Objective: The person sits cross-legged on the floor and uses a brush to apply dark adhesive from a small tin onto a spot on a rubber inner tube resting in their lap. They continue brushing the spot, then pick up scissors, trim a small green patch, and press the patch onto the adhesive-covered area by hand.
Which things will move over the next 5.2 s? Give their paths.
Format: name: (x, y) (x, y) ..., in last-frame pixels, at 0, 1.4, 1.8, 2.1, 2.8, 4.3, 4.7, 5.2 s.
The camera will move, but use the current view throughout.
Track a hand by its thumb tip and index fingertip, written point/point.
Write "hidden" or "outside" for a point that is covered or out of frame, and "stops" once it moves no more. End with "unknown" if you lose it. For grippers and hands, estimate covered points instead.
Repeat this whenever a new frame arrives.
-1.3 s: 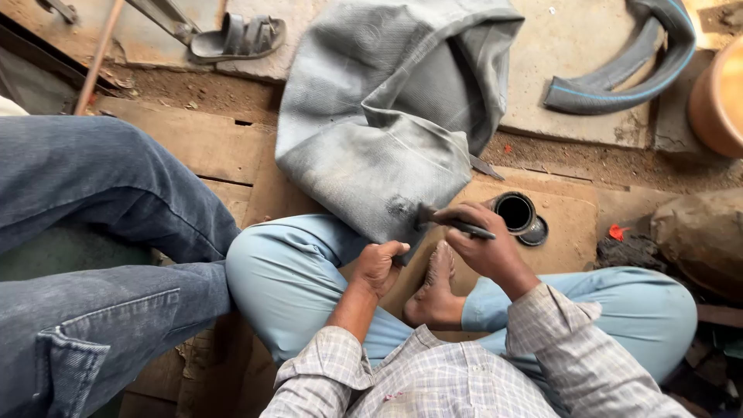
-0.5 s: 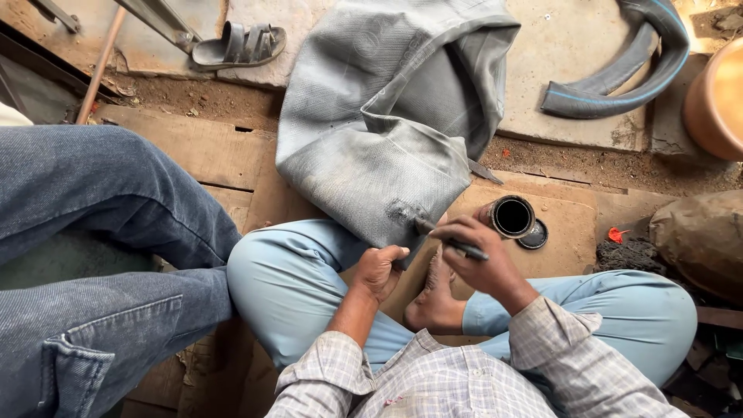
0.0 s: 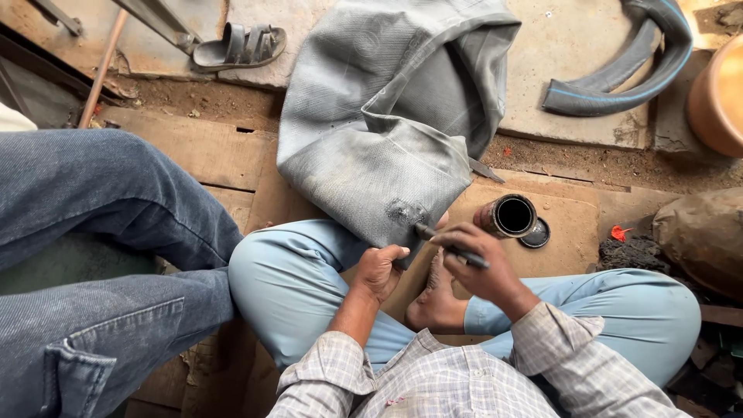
small dark-handled brush: (449, 245) (436, 235) (437, 236) (441, 224) (449, 237) (457, 233) (441, 237) (435, 229)
left hand: (405, 249)/(411, 240) (403, 258)/(409, 255) (404, 258)/(408, 254) (403, 256)/(409, 254) (406, 254)/(409, 252) (404, 249)/(413, 240) (403, 247)/(407, 245) (400, 244)/(407, 237)
right hand: (446, 256)/(434, 241) (429, 245)/(429, 228) (431, 246)/(428, 232) (433, 232)/(432, 220) (443, 245)/(441, 232) (452, 242)/(449, 228) (433, 247)/(431, 233) (425, 241)/(422, 228)

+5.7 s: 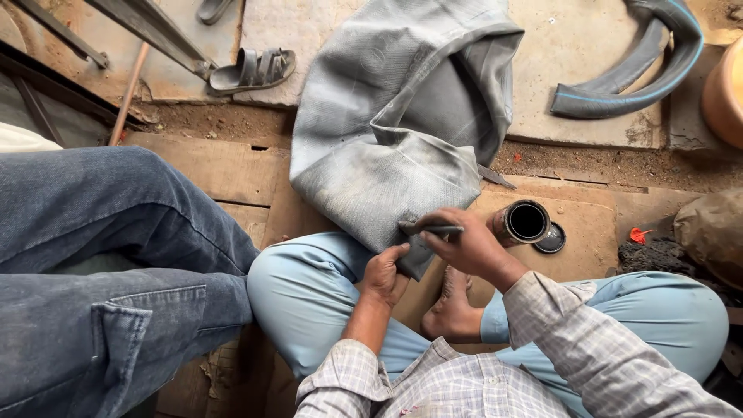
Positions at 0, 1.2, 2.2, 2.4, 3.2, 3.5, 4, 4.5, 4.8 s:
small dark-handled brush: (431, 229) (426, 217) (447, 230) (449, 224) (454, 236) (460, 234) (467, 237) (475, 237) (486, 227)
left hand: (404, 245)/(413, 239) (407, 246)/(414, 234) (406, 247)/(416, 239) (406, 246)/(416, 238) (410, 247)/(418, 240) (414, 251)/(420, 242) stops
right hand: (423, 239)/(421, 226) (417, 227)/(415, 215) (437, 240)/(433, 225) (440, 233)/(437, 220) (446, 246)/(443, 232) (455, 242)/(453, 230) (461, 243)/(459, 232) (468, 246)/(465, 234) (477, 235)/(474, 223)

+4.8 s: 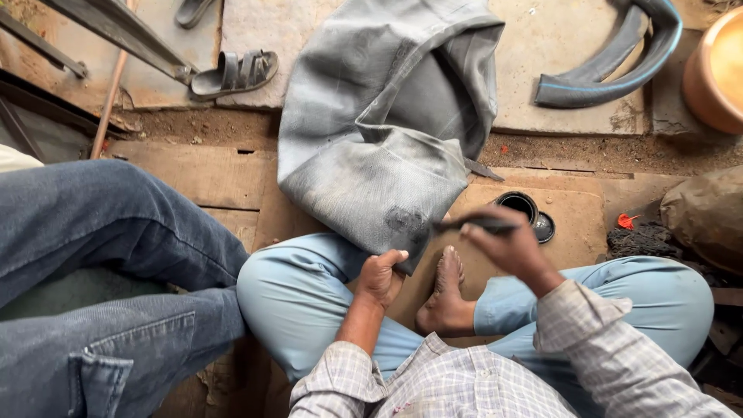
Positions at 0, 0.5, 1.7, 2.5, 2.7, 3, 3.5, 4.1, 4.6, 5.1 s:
small dark-handled brush: (472, 223) (449, 228) (412, 214) (432, 203) (431, 212) (425, 220) (424, 220) (430, 232) (438, 239) (432, 227)
left hand: (404, 253)/(408, 244) (405, 256)/(408, 250) (370, 229)/(395, 222) stops
right hand: (465, 232)/(461, 220) (440, 236)/(438, 223) (405, 222)/(403, 210) (422, 209)/(421, 200) (422, 217)/(421, 208) (415, 229)/(410, 216) (425, 232)/(413, 222) (431, 244)/(413, 238) (440, 249)/(424, 244) (425, 234)/(411, 229)

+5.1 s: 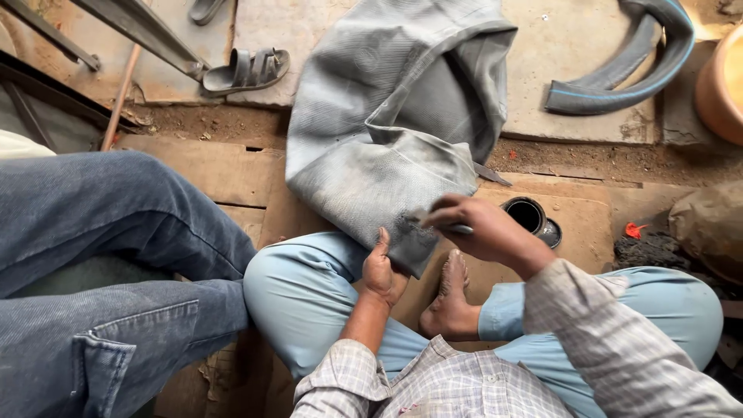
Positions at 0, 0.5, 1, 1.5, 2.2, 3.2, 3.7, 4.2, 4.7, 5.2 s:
small dark-handled brush: (443, 225) (434, 228) (448, 243) (468, 245) (452, 230) (461, 231) (459, 213) (444, 217) stops
left hand: (380, 227)/(407, 219) (382, 228)/(408, 220) (413, 251)/(417, 241) (410, 250)/(415, 245) (410, 250)/(417, 245) (413, 250)/(418, 245) (411, 250)/(415, 249) stops
right hand: (436, 232)/(422, 226) (432, 235)/(420, 228) (451, 255)/(430, 245) (462, 257)/(450, 241) (447, 239)/(441, 226) (453, 239)/(449, 229) (446, 215)/(447, 211) (434, 222)/(434, 212) (430, 225)/(430, 215) (429, 218)/(433, 210)

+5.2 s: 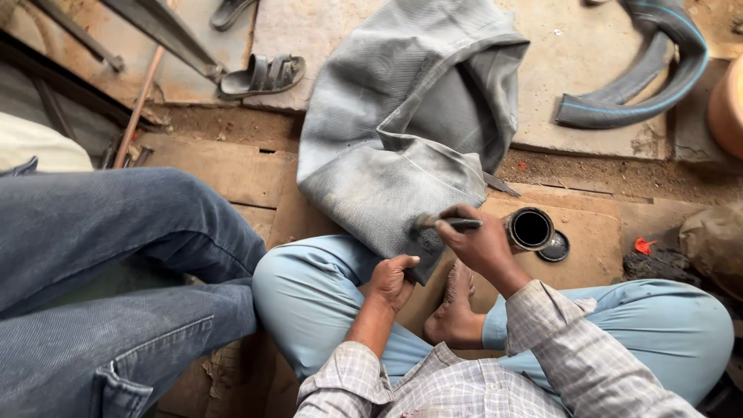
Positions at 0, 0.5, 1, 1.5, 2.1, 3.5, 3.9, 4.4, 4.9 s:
small dark-handled brush: (448, 223) (445, 216) (447, 217) (451, 221) (447, 229) (465, 243) (479, 235) (484, 240) (501, 240)
left hand: (415, 258)/(417, 253) (414, 257)/(419, 252) (414, 256)/(419, 251) (416, 256)/(421, 250) (414, 255)/(418, 251) (416, 255)/(421, 251) (417, 258)/(426, 250) (428, 259)/(432, 244) (406, 251)/(413, 235)
right hand: (437, 225)/(441, 217) (434, 221)/(440, 210) (437, 223)/(440, 211) (440, 230)/(439, 218) (438, 238)/(437, 224) (463, 255)/(456, 238) (473, 242)/(469, 229) (479, 246)/(475, 234) (494, 244)/(494, 235)

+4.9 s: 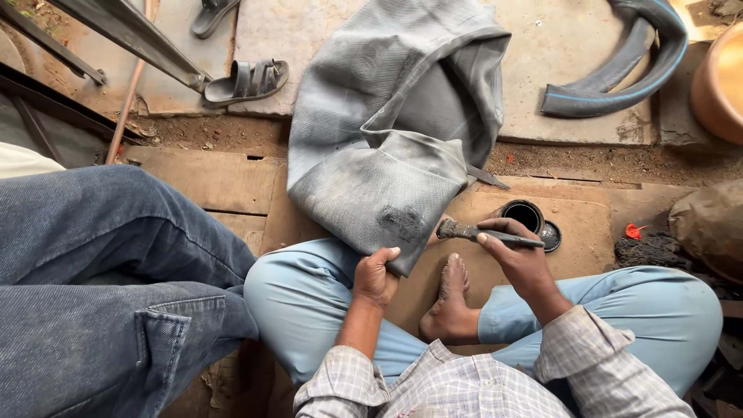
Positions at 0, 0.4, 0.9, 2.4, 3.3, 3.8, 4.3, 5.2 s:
small dark-handled brush: (488, 235) (458, 250) (458, 256) (483, 229) (423, 259) (447, 254) (440, 268) (484, 214)
left hand: (395, 250)/(401, 234) (398, 249)/(404, 239) (403, 252)/(408, 241) (405, 257)/(410, 250) (368, 233)/(402, 224) stops
right hand: (481, 238)/(480, 230) (448, 256)/(451, 243) (451, 265)/(443, 249) (492, 228)/(478, 218) (429, 276)/(414, 258) (445, 263)/(433, 245) (434, 279)/(426, 262) (503, 212)/(487, 212)

